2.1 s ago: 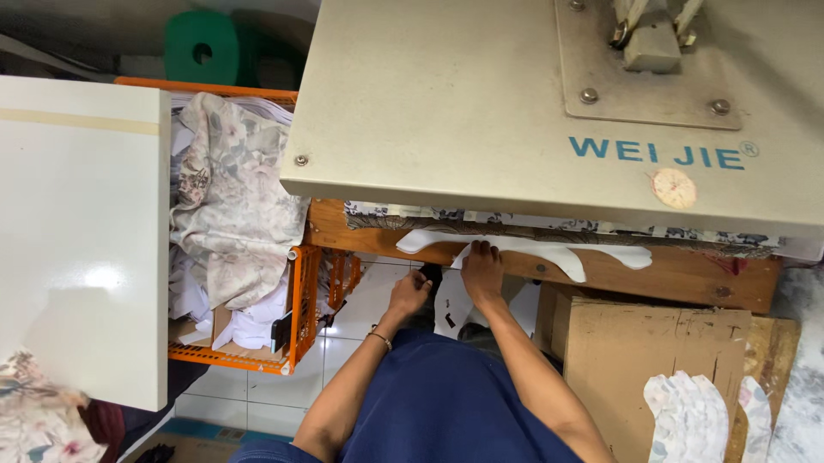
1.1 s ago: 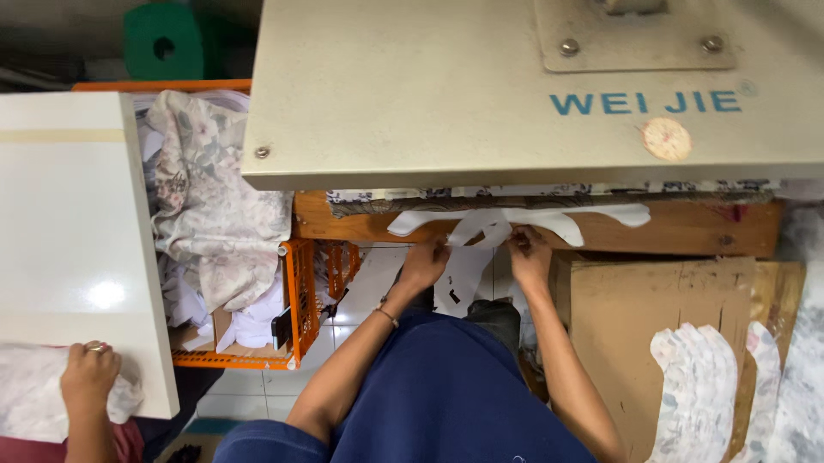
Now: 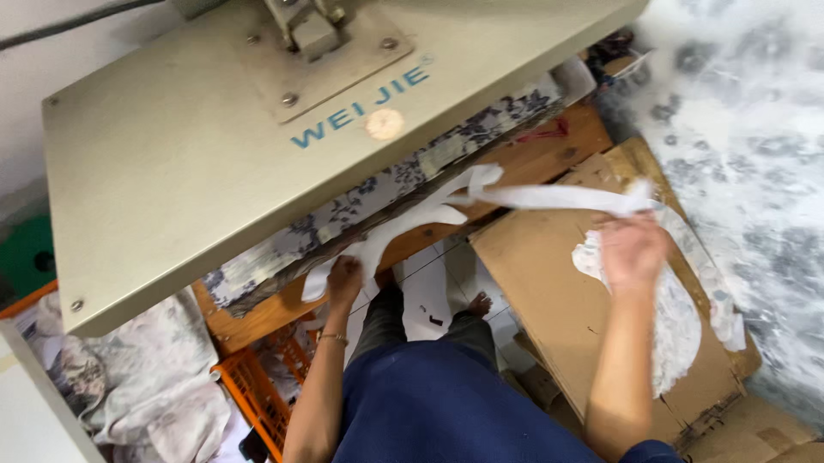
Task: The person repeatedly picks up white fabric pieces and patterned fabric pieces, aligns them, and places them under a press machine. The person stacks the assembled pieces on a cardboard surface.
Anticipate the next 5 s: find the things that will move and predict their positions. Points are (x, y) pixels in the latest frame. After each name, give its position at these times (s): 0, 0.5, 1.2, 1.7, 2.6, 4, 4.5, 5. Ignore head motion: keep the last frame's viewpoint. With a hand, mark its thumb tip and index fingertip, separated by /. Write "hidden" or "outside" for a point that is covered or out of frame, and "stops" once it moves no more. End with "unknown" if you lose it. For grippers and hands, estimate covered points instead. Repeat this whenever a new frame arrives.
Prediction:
white curved fabric strip: (560, 197) (731, 238) (820, 405) (761, 441) (785, 430) (610, 355) (606, 338) (607, 339)
white curved fabric strip: (444, 197) (545, 204) (502, 184) (528, 152) stops
left hand: (357, 265)/(356, 267) (473, 240)/(459, 211) (497, 182)/(496, 173) (526, 191)/(514, 162) outside (613, 294)/(614, 287) (581, 282)/(579, 279) (588, 285)/(584, 282)
right hand: (635, 220)/(637, 212) outside outside outside outside/(782, 434) (629, 428)/(615, 426) (635, 412)/(633, 409) (628, 410)/(629, 406)

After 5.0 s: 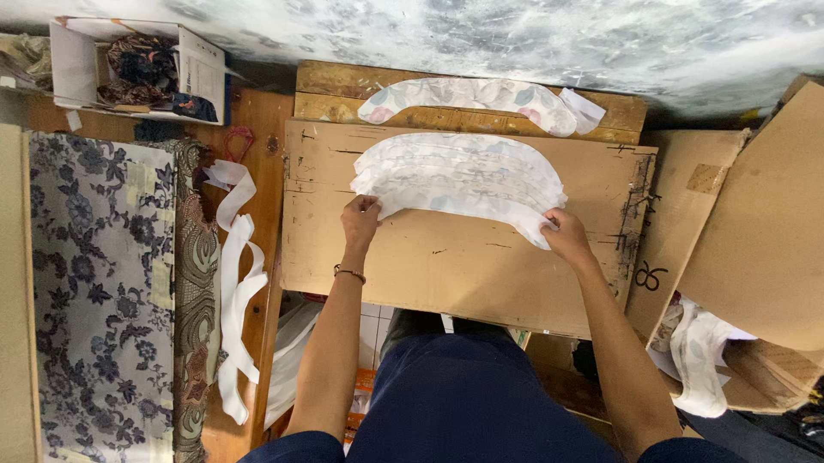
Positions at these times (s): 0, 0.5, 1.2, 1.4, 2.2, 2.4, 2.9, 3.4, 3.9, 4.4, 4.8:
white curved fabric strip: (461, 201) (461, 196) (450, 190) (436, 188) stops
floral curved fabric piece: (470, 93) (470, 93) (470, 93) (470, 93) (468, 90) (471, 90) (482, 101) (443, 91) (477, 125) (576, 198) (506, 183)
left hand: (379, 203)/(378, 202) (363, 208)/(355, 204) (355, 209)/(343, 205) (343, 212)/(335, 207) (318, 196)/(312, 192) (319, 170)/(311, 163) (354, 105)/(335, 73) (359, 79)/(357, 72) (523, 83)/(514, 112) (670, 264)/(645, 257) (490, 109)/(476, 88)
right hand: (540, 227)/(542, 220) (557, 236)/(562, 225) (548, 205)/(563, 198) (461, 163)/(472, 162) (373, 99)/(372, 95) (378, 98)/(375, 95) (389, 99)/(389, 93) (443, 87)/(441, 84) (499, 130)/(503, 124) (724, 269)/(658, 204) (553, 253)/(549, 240)

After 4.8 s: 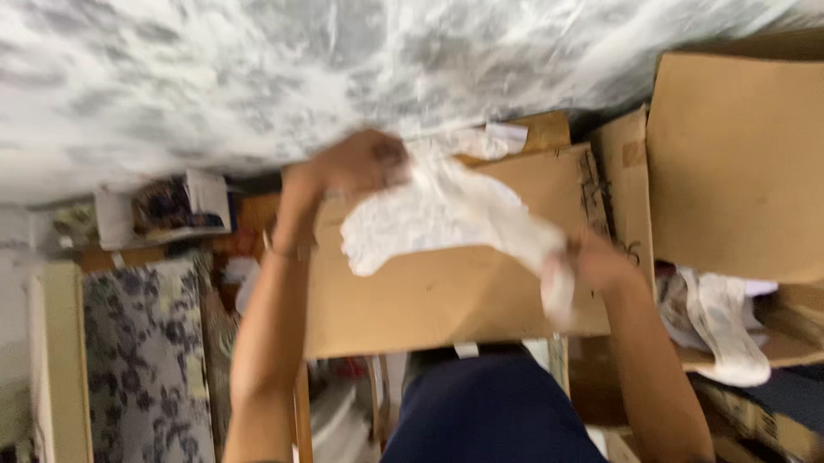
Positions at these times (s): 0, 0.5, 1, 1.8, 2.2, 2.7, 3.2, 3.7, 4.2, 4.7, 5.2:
white curved fabric strip: (245, 280) (245, 280) (245, 280) (245, 280) (245, 280) (245, 280) (245, 280) (256, 277) (335, 323) (395, 288) (434, 307)
floral curved fabric piece: (496, 216) (438, 212) (457, 252) (449, 234) stops
left hand: (423, 153)/(413, 141) (357, 227)/(356, 238) (382, 258)/(384, 261) (370, 252)/(366, 252) (367, 260)/(361, 253) (319, 359)/(309, 365) (298, 456)/(285, 453) (265, 361)/(265, 351) (330, 316)/(334, 278) (360, 265)/(390, 247) (384, 310)/(390, 303)
right hand: (541, 262)/(536, 251) (514, 208)/(514, 211) (515, 257)/(516, 256) (511, 238)/(514, 231) (514, 239)/(515, 229) (456, 273)/(464, 260) (266, 319)/(277, 311) (270, 283)/(276, 282) (346, 335)/(338, 337) (428, 312)/(427, 302) (484, 316)/(493, 319)

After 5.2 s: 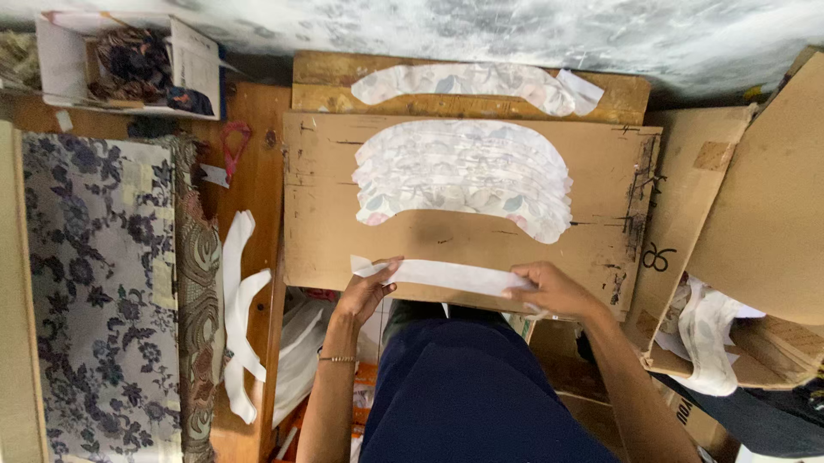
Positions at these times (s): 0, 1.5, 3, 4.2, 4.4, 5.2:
white curved fabric strip: (453, 275) (473, 210) (452, 195) stops
left hand: (393, 265)/(398, 258) (393, 207)/(393, 204) (332, 227)/(321, 227) (350, 102)/(350, 89) (353, 105)/(345, 91) (349, 101)/(343, 95)
right hand: (504, 296)/(510, 299) (550, 226)/(554, 219) (373, 106)/(373, 105) (373, 107)/(370, 96) (373, 113)/(372, 94) (377, 100)/(378, 96)

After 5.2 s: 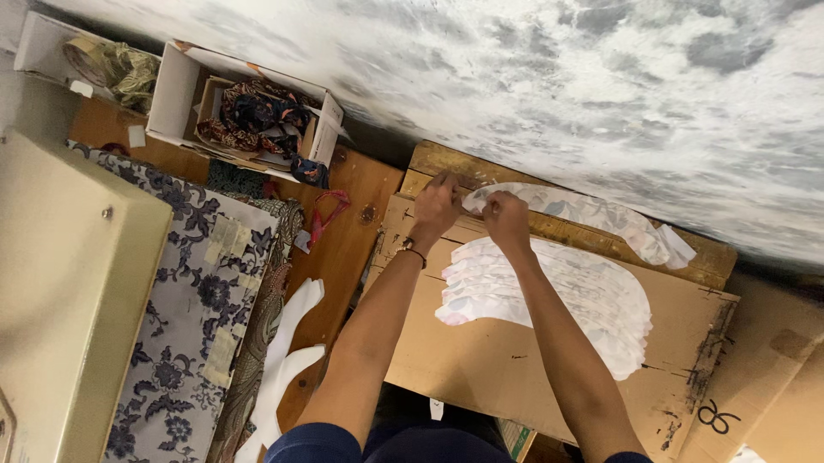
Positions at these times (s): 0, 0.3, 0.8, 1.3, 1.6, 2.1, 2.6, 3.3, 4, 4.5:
floral curved fabric piece: (566, 206) (545, 198) (762, 285) outside (726, 350) (540, 415) (539, 325) (539, 323) (537, 314) (527, 295)
left hand: (457, 198)/(453, 191) (453, 194)/(455, 183) (749, 328)/(770, 275) outside outside (456, 381)/(451, 372) (462, 310)/(462, 305) (464, 308)/(464, 304) (448, 314)/(441, 310) (403, 346)/(398, 344)
right hand: (487, 206)/(488, 203) (557, 210)/(557, 204) (819, 326)/outside outside (684, 412)/(665, 386) (610, 455)/(599, 441) (612, 349)/(614, 340) (611, 354)/(614, 343) (618, 356)/(623, 346) (609, 368)/(617, 355)

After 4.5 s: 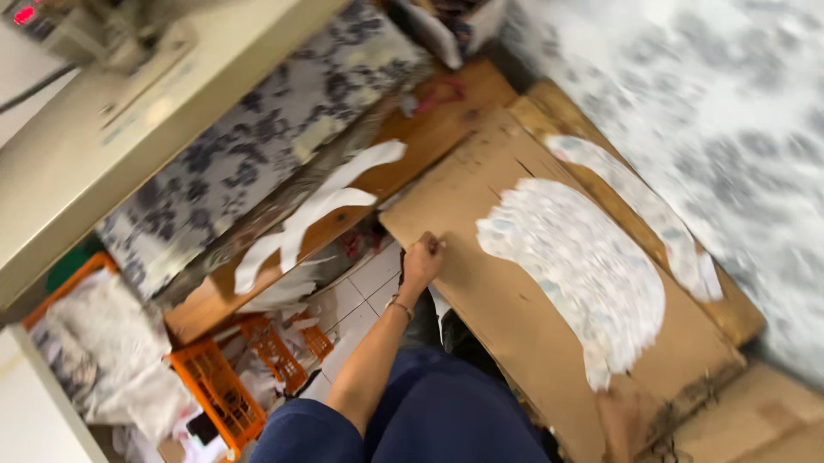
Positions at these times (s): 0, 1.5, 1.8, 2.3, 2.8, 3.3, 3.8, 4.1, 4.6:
white curved fabric strip: hidden (296, 244) (296, 244) (288, 228) (300, 230) (310, 242) (354, 197) (496, 55) (486, 113)
left hand: (440, 246)/(436, 244) (283, 271)/(285, 277) (270, 268)/(271, 268) (264, 249)/(265, 252) (279, 256)/(279, 251) (289, 253)/(291, 253) (300, 256)/(301, 257) (300, 259)/(301, 260) (367, 158)/(400, 181)
right hand: (598, 366)/(610, 363) (334, 261)/(338, 255) (328, 254)/(329, 251) (306, 245)/(304, 253) (304, 241)/(302, 245) (318, 240)/(317, 241) (387, 154)/(386, 154) (573, 18)/(552, 22) (470, 185)/(459, 176)

